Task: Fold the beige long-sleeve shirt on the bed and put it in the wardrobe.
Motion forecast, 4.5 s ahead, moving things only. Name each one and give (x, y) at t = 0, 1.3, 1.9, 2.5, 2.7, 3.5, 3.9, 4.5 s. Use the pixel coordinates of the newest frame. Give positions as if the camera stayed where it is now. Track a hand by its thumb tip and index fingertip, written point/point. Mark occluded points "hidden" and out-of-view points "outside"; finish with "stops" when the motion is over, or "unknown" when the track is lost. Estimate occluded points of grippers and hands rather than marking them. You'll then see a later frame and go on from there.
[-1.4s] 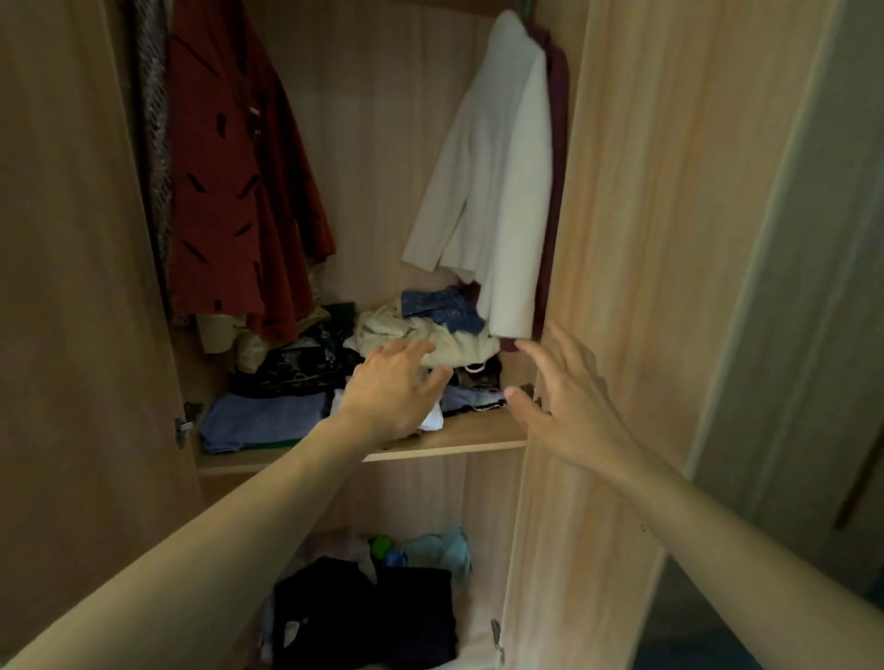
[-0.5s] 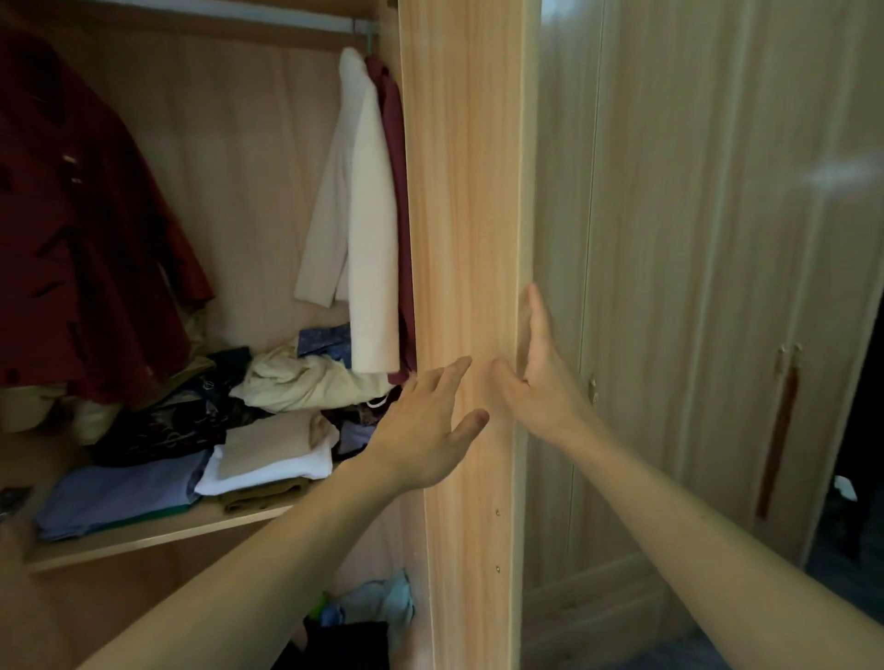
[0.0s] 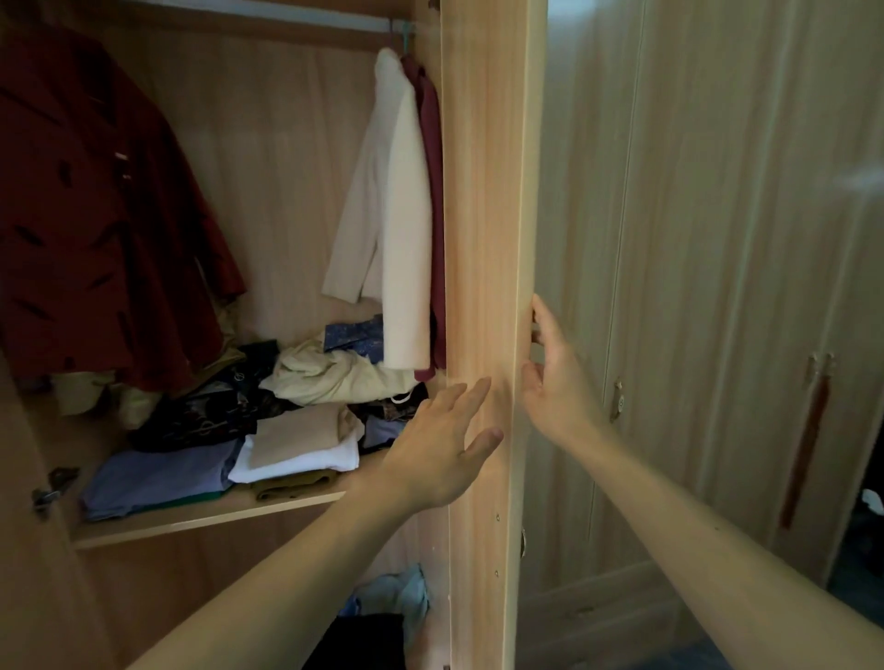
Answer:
light wood wardrobe door with metal handle: (489, 332) (348, 333) (319, 318) (309, 305) (313, 302) (312, 294) (303, 308) (303, 308)
left hand: (495, 425)/(486, 373) (281, 393)/(278, 359) (242, 382)/(261, 350) (240, 376)/(258, 333) (245, 374)/(257, 326) (250, 364)/(263, 326) (234, 374)/(240, 341) (186, 405)/(182, 364)
right hand: (525, 356)/(535, 293) (283, 392)/(284, 323) (261, 381)/(266, 311) (254, 366)/(269, 290) (255, 360)/(270, 289) (261, 355)/(277, 294) (264, 347)/(285, 318) (223, 404)/(237, 360)

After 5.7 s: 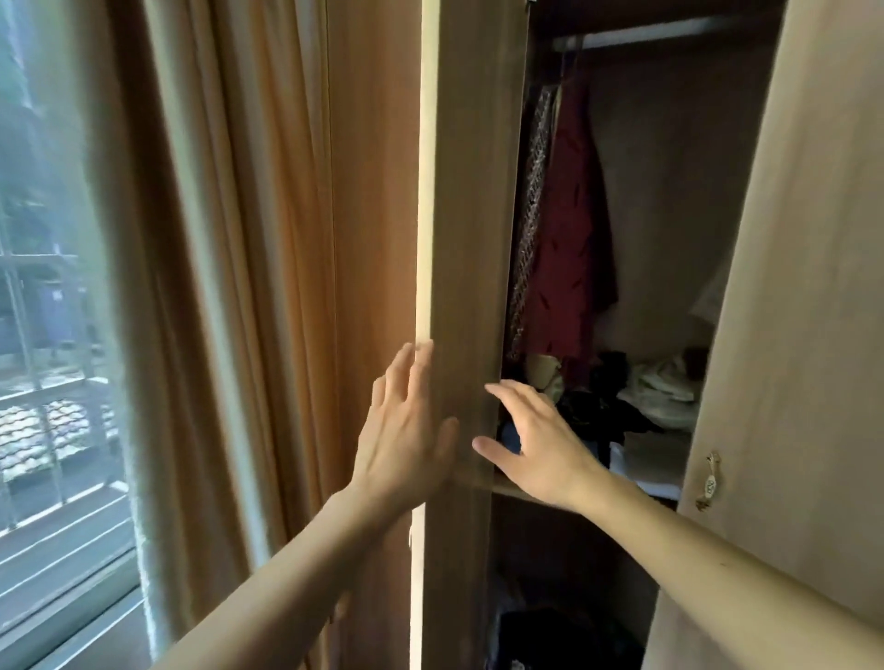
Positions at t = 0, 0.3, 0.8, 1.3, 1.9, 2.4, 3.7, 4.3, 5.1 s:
light wood wardrobe door with metal handle: (466, 332) (467, 331) (473, 343) (495, 354) (544, 349) (567, 335) (574, 322) (560, 307) (550, 317)
left hand: (456, 411)/(428, 336) (449, 382)/(411, 311) (450, 394)/(429, 317) (493, 396)/(478, 326) (596, 379)/(591, 342) (678, 383)/(668, 338) (697, 387)/(707, 336) (689, 385)/(703, 329) (673, 376)/(693, 327)
right hand: (475, 434)/(490, 376) (473, 423)/(489, 370) (491, 426)/(504, 374) (521, 445)/(530, 391) (613, 448)/(613, 390) (668, 435)/(672, 382) (711, 387)/(731, 359) (711, 379)/(760, 329) (724, 406)/(763, 338)

